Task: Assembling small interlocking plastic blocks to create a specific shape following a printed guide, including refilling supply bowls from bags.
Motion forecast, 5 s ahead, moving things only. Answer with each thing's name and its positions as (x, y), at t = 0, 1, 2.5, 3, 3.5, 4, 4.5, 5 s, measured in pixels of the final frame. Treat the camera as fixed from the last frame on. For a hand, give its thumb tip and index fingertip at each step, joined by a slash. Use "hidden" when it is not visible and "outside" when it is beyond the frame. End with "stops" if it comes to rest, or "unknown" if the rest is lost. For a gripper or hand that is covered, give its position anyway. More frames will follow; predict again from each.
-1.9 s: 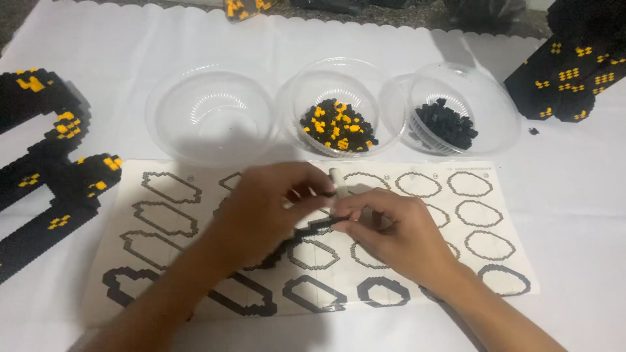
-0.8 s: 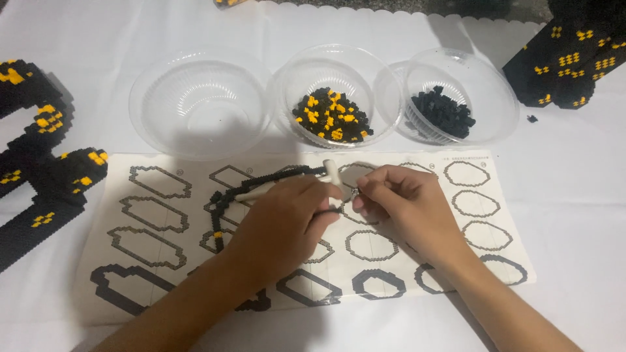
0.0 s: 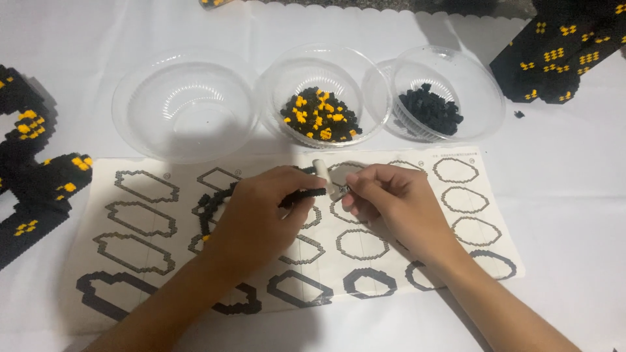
small white plastic hammer: (320, 174) (324, 178) (319, 195) (313, 204) (302, 212) (288, 213) (279, 217) (295, 164)
stepped black block strip: (303, 195) (304, 214) (286, 225) stops
curved black block strip with yellow band: (223, 194) (209, 202) (278, 172) stops
left hand: (310, 198)/(323, 185) (298, 191)/(303, 179) (302, 193)/(308, 192) (299, 201)/(304, 199) (292, 212)/(297, 208) (280, 215)/(282, 211) (272, 220)/(276, 214) (279, 166)/(284, 160)
right hand: (351, 179)/(348, 195) (346, 183)/(337, 184) (337, 215)/(335, 205) (340, 214)/(334, 206) stops

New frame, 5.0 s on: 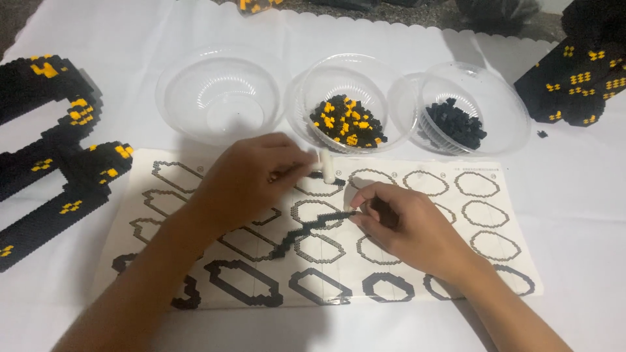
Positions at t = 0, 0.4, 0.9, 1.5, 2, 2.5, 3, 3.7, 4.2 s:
small white plastic hammer: (325, 167) (312, 158) stops
stepped black block strip: (309, 226) (310, 227) (341, 202) (336, 199) (344, 202) (343, 203) (343, 195) stops
left hand: (307, 169)/(312, 164) (302, 171)/(305, 160) (360, 209)/(352, 218) (342, 198)/(349, 187) (342, 203)/(352, 189) (348, 206)/(355, 192) (346, 199)/(350, 186) (347, 200)/(354, 193) (349, 199)/(352, 194)
right hand: (364, 221)/(355, 211) (357, 222)/(354, 208) (358, 206)/(360, 202) (384, 186)/(357, 186) (377, 188)/(358, 182) (372, 191)/(370, 195) (381, 179)/(371, 178) stops

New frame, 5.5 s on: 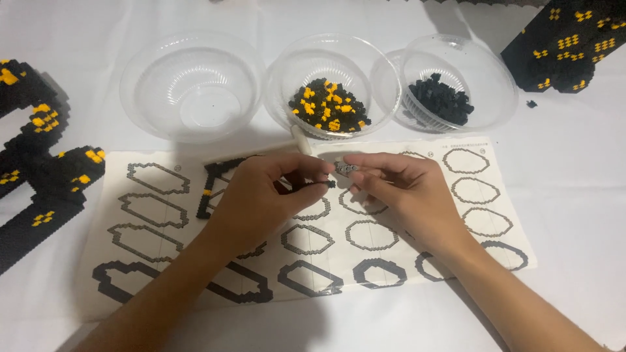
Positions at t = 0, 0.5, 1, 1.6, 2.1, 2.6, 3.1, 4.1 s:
stepped black block strip: (315, 184) (312, 182) (314, 180) (311, 181) (311, 182) (309, 186) (312, 193) (326, 172)
tiny black block piece: (345, 168) (345, 170) (346, 172) (344, 177) (345, 176) (343, 175) (338, 190) (350, 174)
left hand: (325, 187)/(331, 173) (318, 190)/(330, 165) (319, 189)/(332, 169) (329, 188)/(336, 178) (325, 192)/(336, 173) (319, 199)/(330, 160) (325, 209)/(326, 152) (318, 185)/(321, 165)
right hand: (360, 176)/(346, 159) (361, 179)/(344, 164) (351, 183)/(339, 166) (347, 184)/(339, 169) (348, 186)/(341, 167) (343, 190)/(340, 170) (338, 198)/(336, 191) (350, 184)/(347, 173)

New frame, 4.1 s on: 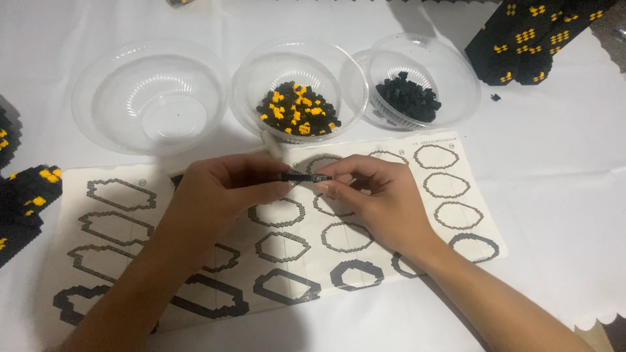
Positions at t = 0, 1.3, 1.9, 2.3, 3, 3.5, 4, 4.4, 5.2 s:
stepped black block strip: (295, 178) (299, 185) (300, 186) (299, 186) (300, 185) (300, 185) (301, 187) (290, 194) (293, 200)
tiny black block piece: (321, 178) (319, 183) (318, 185) (318, 184) (320, 184) (320, 183) (320, 185) (323, 188) (313, 199)
left hand: (288, 191)/(291, 171) (291, 194)/(297, 185) (292, 197)/(301, 183) (293, 195)/(299, 183) (292, 194)/(300, 181) (293, 195)/(301, 181) (291, 196)/(299, 181) (302, 200)/(308, 194) (291, 204)/(292, 197)
right hand: (321, 188)/(317, 177) (320, 195)/(313, 178) (317, 197)/(315, 182) (318, 196)/(316, 181) (319, 196)/(315, 180) (318, 196)/(314, 180) (319, 199)/(315, 182) (315, 198)/(312, 176) (310, 204)/(307, 196)

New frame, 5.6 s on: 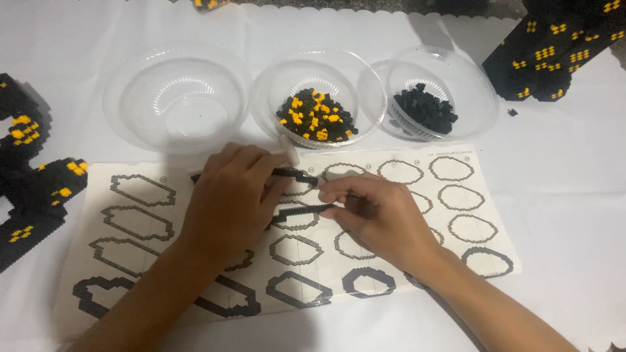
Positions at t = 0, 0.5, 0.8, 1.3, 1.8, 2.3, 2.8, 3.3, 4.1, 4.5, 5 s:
small white plastic hammer: (287, 153) (284, 151) (284, 151) (309, 178) (313, 190) (306, 180) (315, 196) (314, 186) (327, 191) (277, 139) (290, 147)
stepped black block strip: (290, 212) (283, 214) (284, 215) (279, 221) (297, 214) (303, 214) (325, 209) (317, 209) (325, 210) (279, 217) (294, 193)
left hand: (285, 180)/(282, 161) (260, 166)/(267, 148) (261, 168)/(274, 148) (304, 179)/(301, 190) (311, 194)/(309, 199) (303, 187)/(284, 203) (312, 203)/(306, 202) (315, 197)/(315, 194) (319, 202)/(313, 198) (244, 171)/(257, 123) (273, 167)/(280, 152)
right hand: (324, 214)/(322, 197) (329, 216)/(322, 201) (316, 222)/(306, 206) (327, 213)/(325, 207) (325, 214)/(324, 195) (326, 217)/(320, 187) (329, 213)/(320, 190) (327, 213)/(320, 193) (331, 213)/(323, 190) (331, 207)/(327, 177) (355, 183)/(355, 151)

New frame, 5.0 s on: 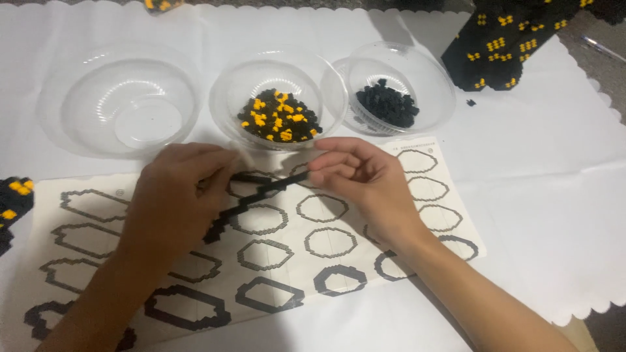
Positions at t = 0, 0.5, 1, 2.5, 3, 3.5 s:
stepped black block strip: (256, 197) (277, 159) (273, 154) (288, 161) (282, 168) (281, 168)
left hand: (233, 171)/(239, 155) (247, 171)/(255, 156) (244, 168)/(243, 155) (257, 175)/(258, 165) (175, 157)/(171, 144) (81, 174)/(83, 164)
right hand: (317, 181)/(315, 149) (335, 161)/(340, 130) (339, 154)/(340, 127) (319, 165)/(315, 169) (318, 164)/(311, 171) (318, 165)/(310, 174)

